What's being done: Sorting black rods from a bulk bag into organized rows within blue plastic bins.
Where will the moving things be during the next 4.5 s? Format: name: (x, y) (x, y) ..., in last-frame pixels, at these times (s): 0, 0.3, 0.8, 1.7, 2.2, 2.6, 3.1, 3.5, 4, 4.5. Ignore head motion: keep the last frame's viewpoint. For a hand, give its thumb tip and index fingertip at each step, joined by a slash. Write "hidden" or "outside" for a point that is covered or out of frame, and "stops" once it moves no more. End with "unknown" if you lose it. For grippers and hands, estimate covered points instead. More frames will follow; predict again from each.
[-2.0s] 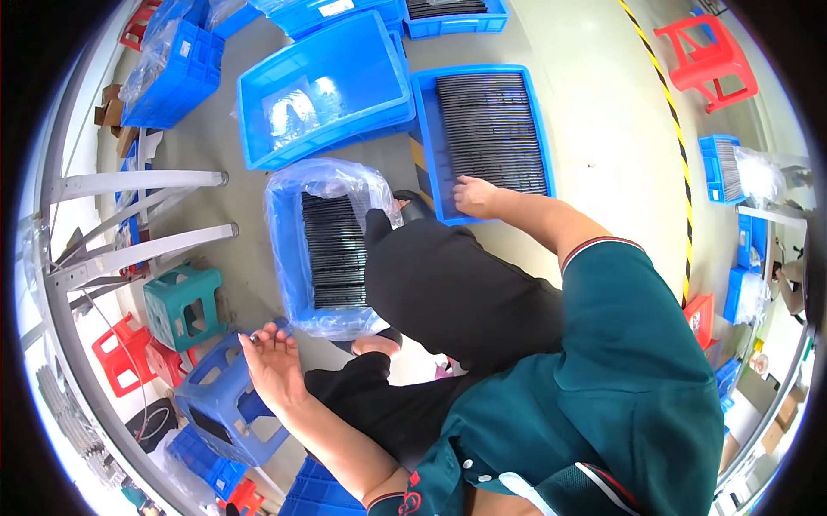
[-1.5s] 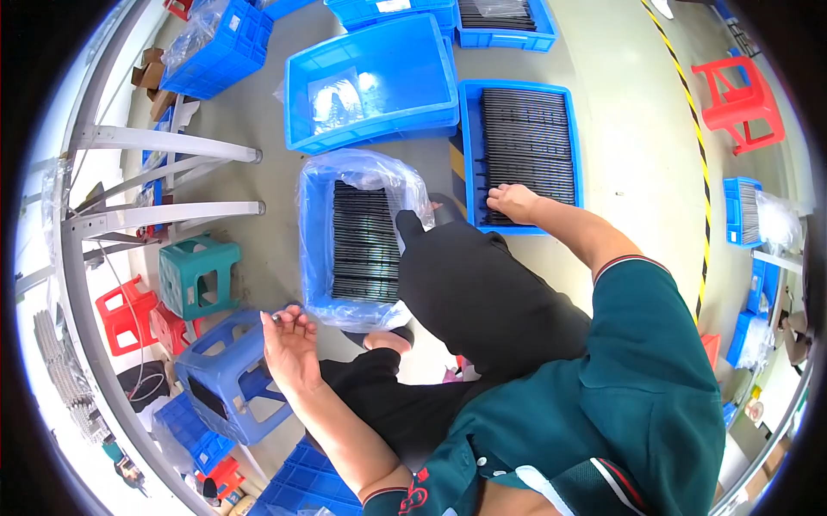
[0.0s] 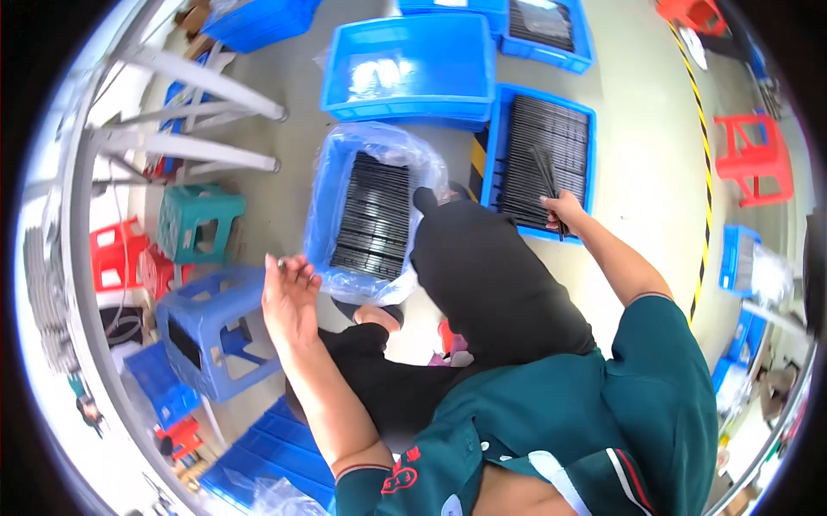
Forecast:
bunch of black rods: (550, 188) (497, 120) (285, 281) (271, 239) (281, 202) (295, 188) (290, 260) (290, 275) (272, 242) (302, 152)
small metal ring gauge: (282, 264) (258, 268) (221, 301) hidden hidden hidden hidden hidden hidden hidden
left hand: (266, 260)/(287, 267) (243, 267)/(266, 271) (212, 307)/(227, 293) (248, 279)/(269, 275) (311, 273)/(336, 282) (280, 288)/(308, 282) (232, 301)/(249, 296) (224, 300)/(240, 293) (245, 278)/(265, 275) (319, 300)/(342, 308)
right hand: (542, 199)/(551, 204) (491, 139)/(502, 141) (305, 298)/(311, 289) (277, 258)/(285, 251) (266, 212)/(288, 210) (271, 198)/(293, 201) (297, 276)/(303, 267) (301, 287)/(307, 278) (274, 249)/(288, 239) (280, 120)/(302, 136)

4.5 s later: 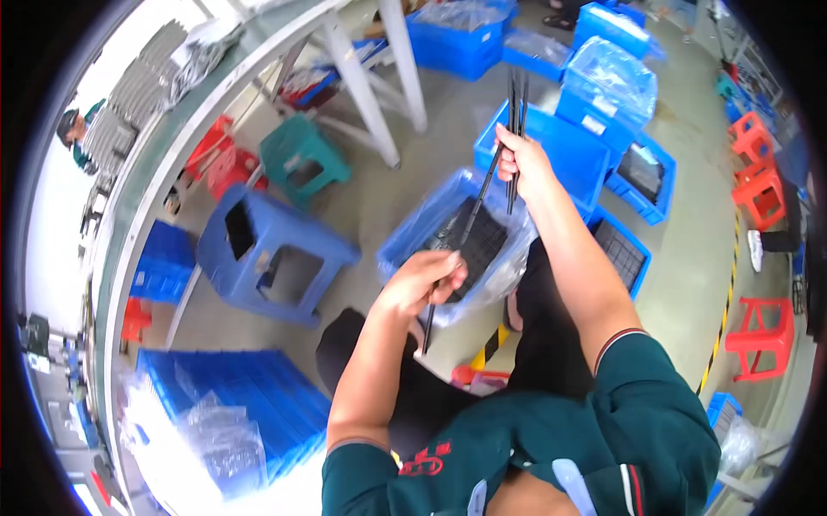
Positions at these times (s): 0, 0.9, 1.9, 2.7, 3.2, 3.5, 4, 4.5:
bunch of black rods: (509, 155) (414, 230) (444, 223) (423, 230) (416, 239) (417, 241) (431, 240) (444, 230)
left hand: (452, 252)/(458, 272) (340, 214)/(358, 218) (450, 235)/(458, 254) (397, 217)/(412, 231) (355, 212)/(374, 215) (359, 211)/(378, 216) (404, 211)/(416, 225) (429, 220)/(443, 237)
right hand: (498, 128)/(501, 148) (426, 245)/(436, 244) (437, 192)/(445, 201) (423, 214)/(432, 218) (432, 237)/(439, 238) (430, 239)/(437, 239) (420, 221)/(425, 234) (429, 196)/(434, 207)

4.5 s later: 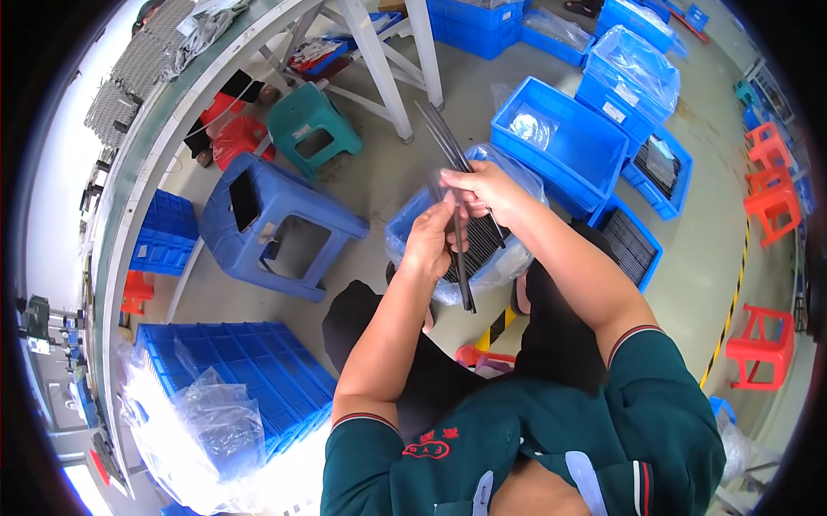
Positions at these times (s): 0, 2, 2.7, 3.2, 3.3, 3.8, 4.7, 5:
bunch of black rods: (460, 206) (446, 231) (457, 244) (408, 225) (399, 225) (419, 218) (428, 221) (451, 239)
left hand: (445, 195)/(459, 213) (428, 188)/(441, 206) (445, 197)/(458, 218) (369, 185)/(391, 193) (358, 186)/(379, 190) (392, 181)/(411, 191) (408, 184)/(423, 196) (446, 194)/(458, 211)
right hand: (446, 170)/(451, 182) (441, 171)/(446, 183) (450, 166)/(465, 181) (451, 196)/(454, 203) (454, 209)/(455, 215) (439, 209)/(434, 212) (433, 176)/(441, 188) (439, 161)/(447, 177)

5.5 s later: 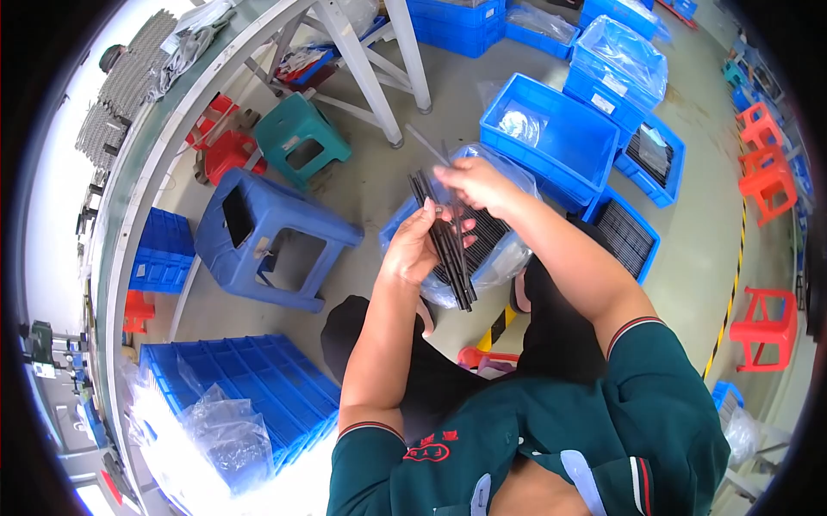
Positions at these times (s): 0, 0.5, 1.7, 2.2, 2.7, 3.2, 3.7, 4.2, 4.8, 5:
bunch of black rods: (446, 243) (404, 232) (451, 255) (443, 256) (446, 193) (433, 260) (431, 262) (441, 256) stops
small metal ring gauge: hidden hidden hidden hidden (355, 210) (334, 225) hidden hidden hidden hidden
left hand: (427, 200)/(446, 216) (365, 193)/(385, 197) (444, 213)/(454, 233) (430, 200)/(447, 215) (339, 208)/(360, 214) (311, 223)/(344, 225) (434, 249)/(449, 270) (430, 315)/(443, 311) (476, 300)/(479, 301) (475, 281)/(481, 291)
right hand: (437, 168)/(448, 185) (438, 206)/(427, 209) (495, 106)/(490, 125) (419, 191)/(421, 214) (426, 164)/(439, 178) (421, 248)/(433, 245) (440, 252)/(441, 249) (460, 265)/(466, 259) (461, 266)/(464, 259) (462, 258)/(465, 253)

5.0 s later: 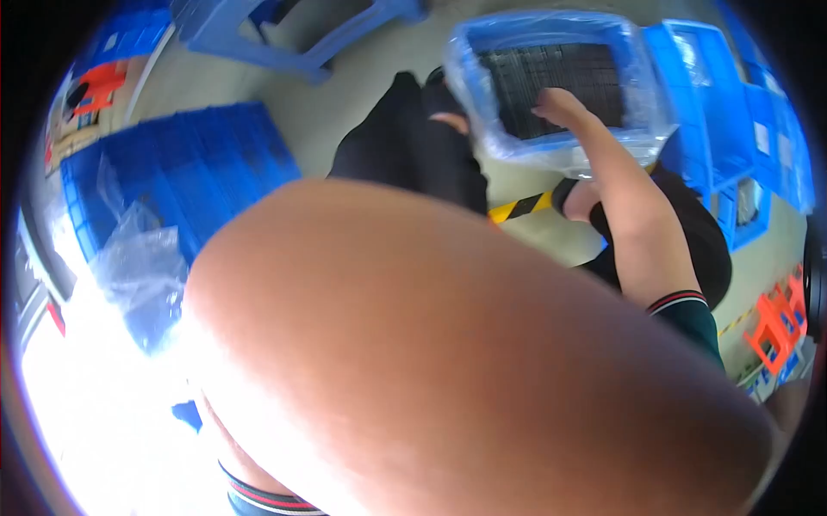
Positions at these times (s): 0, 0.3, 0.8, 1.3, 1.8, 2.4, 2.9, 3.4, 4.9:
bunch of black rods: hidden hidden hidden (627, 246) (618, 243) (622, 243) (625, 246) (760, 219) (660, 86)
small metal ring gauge: hidden hidden (673, 158) (632, 103) (624, 91) (616, 82) (621, 70) (612, 2) outside
left hand: (629, 236)/(613, 240) (709, 494)/(676, 473) (690, 137)/(662, 164) (640, 85)/(624, 111) (634, 71)/(619, 99) (627, 59)/(610, 90) (626, 48)/(617, 81) outside/(615, 17) outside
right hand: (538, 113)/(543, 109) (614, 65)/(618, 56) (701, 230)/(701, 227) (624, 260)/(638, 255) (624, 248)/(633, 246) (630, 247)/(632, 247) (616, 257)/(621, 257) (744, 228)/(743, 223) (648, 114)/(647, 121)

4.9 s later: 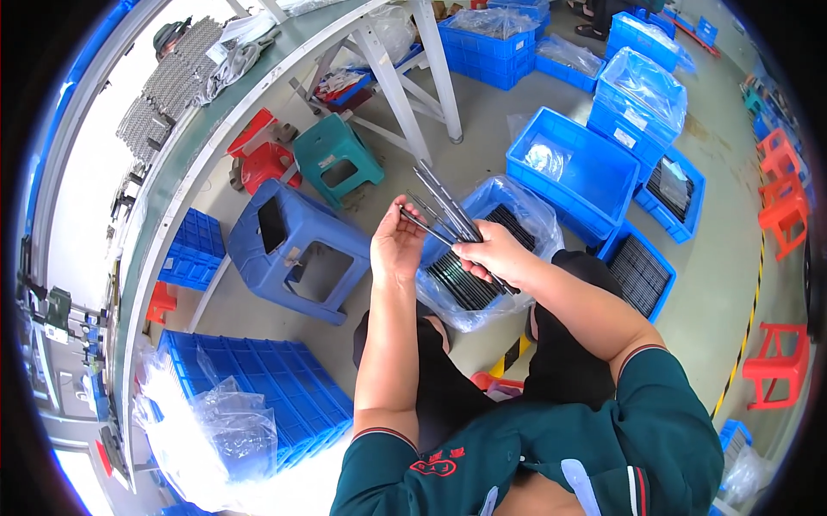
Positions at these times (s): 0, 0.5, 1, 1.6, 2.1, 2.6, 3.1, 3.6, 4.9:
bunch of black rods: (463, 227) (458, 217) (464, 211) (488, 171) (498, 184) (457, 225) (456, 230) (461, 217) (460, 215)
left hand: (391, 205)/(400, 197) (417, 210)/(432, 209) (436, 210)/(452, 225) (477, 226)/(487, 247) (467, 230)/(480, 245) (388, 214)/(404, 223) (397, 205)/(415, 213) (428, 206)/(442, 220) (454, 228)/(467, 246)
right hand: (456, 247)/(463, 249) (451, 240)/(456, 240) (454, 226)/(456, 231) (473, 179)/(487, 185) (479, 185)/(491, 193) (459, 240)/(462, 236) (455, 247)/(464, 249) (457, 218)/(459, 225) (457, 212)/(465, 222)

